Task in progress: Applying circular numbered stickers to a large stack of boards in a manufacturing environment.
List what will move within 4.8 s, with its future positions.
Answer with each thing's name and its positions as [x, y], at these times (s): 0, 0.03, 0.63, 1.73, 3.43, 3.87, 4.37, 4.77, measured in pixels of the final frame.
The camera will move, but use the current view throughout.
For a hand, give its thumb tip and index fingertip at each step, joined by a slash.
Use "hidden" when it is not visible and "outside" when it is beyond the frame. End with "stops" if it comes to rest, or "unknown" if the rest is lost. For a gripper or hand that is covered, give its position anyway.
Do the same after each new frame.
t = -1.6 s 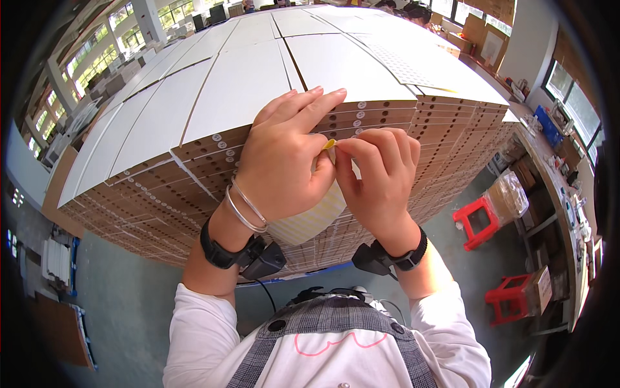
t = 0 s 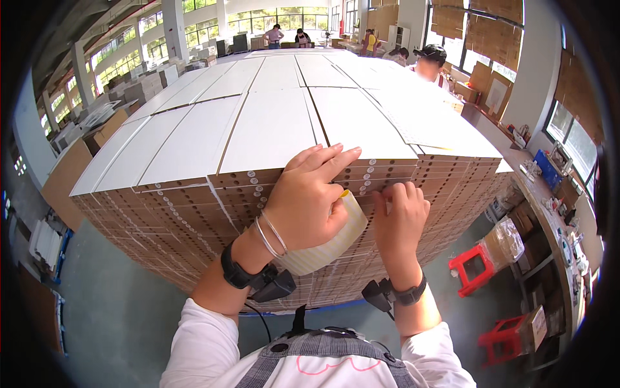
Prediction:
sheet of numbered stickers: [329, 241] [330, 241] [363, 280] [333, 274] [332, 280] [328, 276] [325, 261] [322, 259]
round white numbered sticker: hidden hidden hidden hidden hidden [347, 257] [360, 200] [360, 195]
left hand: [333, 200]/[329, 200] [333, 200]/[328, 200] [332, 283]/[350, 267] [326, 285]/[328, 264] [321, 269]/[319, 263] [320, 264]/[316, 257] [308, 254]/[303, 248] [305, 252]/[301, 245]
right hand: [376, 194]/[386, 201] [378, 196]/[388, 202] [394, 261]/[377, 264] [358, 284]/[358, 261] [350, 270]/[353, 263] [353, 267]/[353, 256] [362, 204]/[366, 203] [369, 199]/[376, 205]

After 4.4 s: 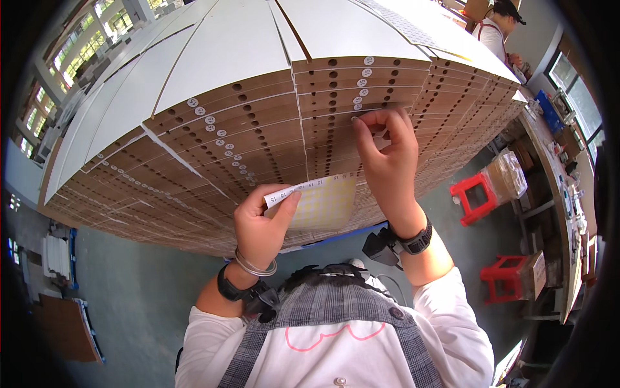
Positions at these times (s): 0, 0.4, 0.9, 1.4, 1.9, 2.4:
round white numbered sticker: hidden hidden [330, 176] [355, 123] stops
left hand: [296, 195]/[289, 188] [291, 193]/[285, 185] [291, 193]/[285, 187] [285, 191]/[280, 185] [283, 192]/[277, 186] [287, 194]/[281, 188]
right hand: [358, 125]/[363, 124] [367, 119]/[376, 126] [343, 181]/[342, 176] [358, 129]/[365, 129] [349, 155]/[354, 155] [341, 177]/[339, 168]

